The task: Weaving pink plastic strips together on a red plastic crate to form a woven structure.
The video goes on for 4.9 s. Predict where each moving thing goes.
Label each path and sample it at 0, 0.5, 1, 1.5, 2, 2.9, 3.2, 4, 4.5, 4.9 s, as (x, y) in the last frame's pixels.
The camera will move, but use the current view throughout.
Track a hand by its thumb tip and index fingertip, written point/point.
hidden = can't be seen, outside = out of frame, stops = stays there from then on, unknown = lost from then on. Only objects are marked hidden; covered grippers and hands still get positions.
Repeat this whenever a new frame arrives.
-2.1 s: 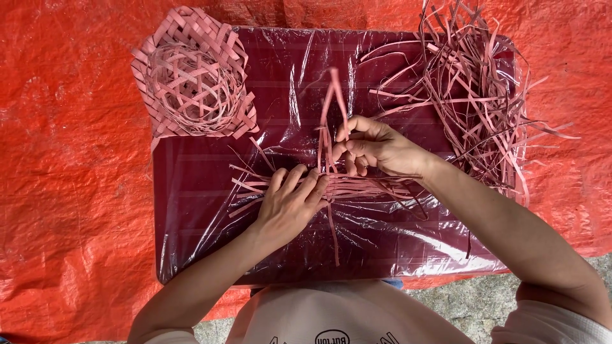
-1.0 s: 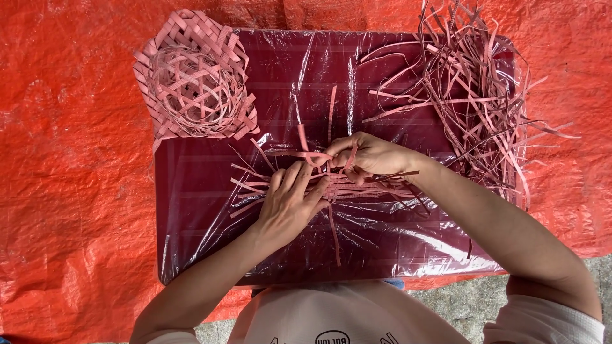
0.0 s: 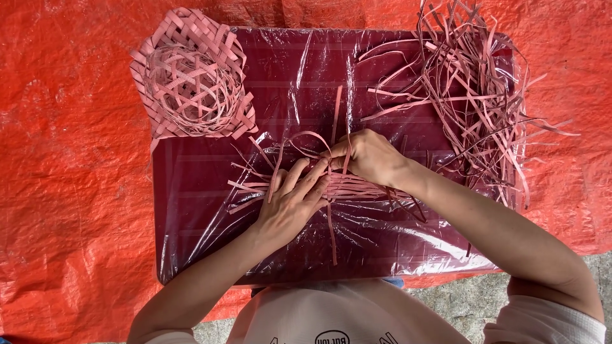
left hand: (327, 202)/(328, 183) (329, 202)/(330, 181) (328, 202)/(329, 181) (328, 201)/(326, 180) (327, 200)/(326, 176) (281, 164)/(270, 151) (303, 169)/(307, 159) (278, 171)/(289, 176) (290, 168)/(288, 177) (294, 169)/(292, 172)
right hand: (346, 168)/(338, 164) (345, 173)/(335, 169) (350, 173)/(350, 169) (337, 161)/(333, 169) (348, 224)/(346, 215) (337, 194)/(329, 177) (337, 191)/(328, 174) stops

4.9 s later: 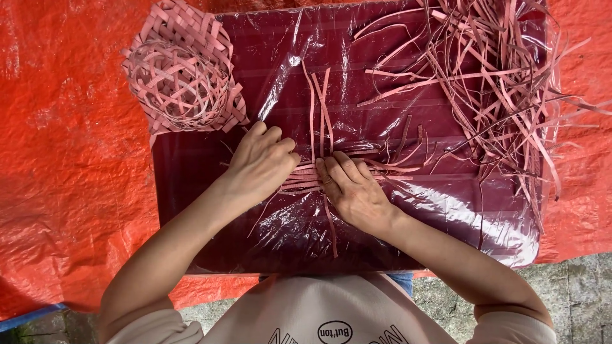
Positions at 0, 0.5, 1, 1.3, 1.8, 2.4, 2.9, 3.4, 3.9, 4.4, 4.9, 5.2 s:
left hand: (284, 163)/(283, 166) (280, 188)/(293, 162) (301, 190)/(315, 167) (311, 189)/(313, 171) (311, 186)/(316, 172) (318, 187)/(311, 183) (314, 189)/(311, 188) (317, 189)/(307, 194) (321, 188)/(307, 186) (321, 189)/(312, 186) (318, 189)/(311, 186) (316, 191)/(310, 190)
right hand: (327, 184)/(319, 166) (320, 193)/(321, 167) (321, 195)/(321, 170) (329, 190)/(330, 165) (327, 187)/(325, 170) (327, 186)/(328, 175) (327, 182)/(331, 178) (325, 187)/(335, 181) (325, 188)/(330, 178) (325, 189)/(325, 180) (326, 194)/(326, 178) (322, 191)/(326, 178)

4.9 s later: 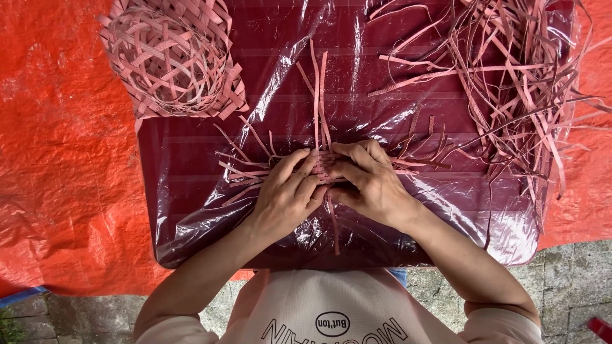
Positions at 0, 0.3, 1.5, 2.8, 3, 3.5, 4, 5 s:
left hand: (323, 185)/(316, 181) (321, 186)/(314, 186) (318, 184)/(312, 183) (308, 182)/(309, 182) (310, 187)/(310, 186) (314, 183)/(310, 184) (316, 182)/(313, 184) (322, 183)/(315, 161)

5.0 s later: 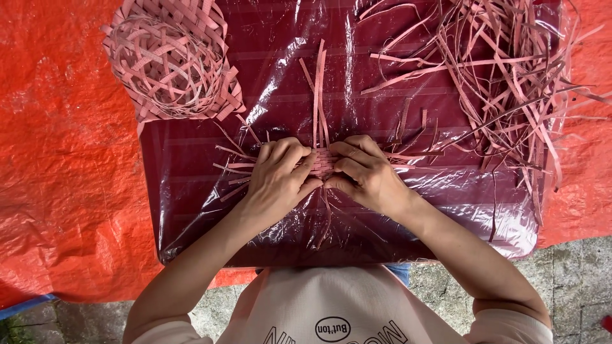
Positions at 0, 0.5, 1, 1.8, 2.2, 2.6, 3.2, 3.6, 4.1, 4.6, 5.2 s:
left hand: (319, 181)/(312, 159) (323, 181)/(313, 156) (293, 189)/(294, 144) (255, 140)/(261, 145) (276, 156)/(271, 160) (261, 147)/(260, 157) (268, 165)/(274, 169) (273, 161)/(260, 162) (262, 164)/(252, 166) (255, 163)/(257, 154) (297, 154)/(294, 162)
right hand: (324, 181)/(337, 171) (325, 187)/(336, 173) (323, 188)/(322, 164) (323, 188)/(323, 165) (325, 186)/(323, 166) (324, 187)/(323, 168) (324, 187)/(322, 168) (326, 187)/(324, 167) (325, 187)/(324, 167) (323, 190)/(321, 169) (323, 188)/(319, 166)

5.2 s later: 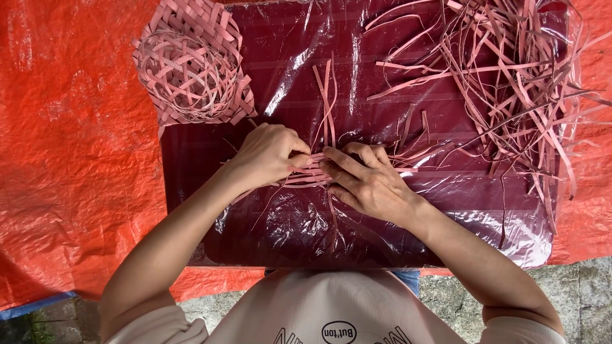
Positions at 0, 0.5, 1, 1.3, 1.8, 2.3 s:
left hand: (304, 156)/(302, 163) (314, 153)/(312, 152) (322, 153)/(324, 150) (273, 145)/(266, 149) (285, 200)/(264, 200) (262, 162)/(259, 166)

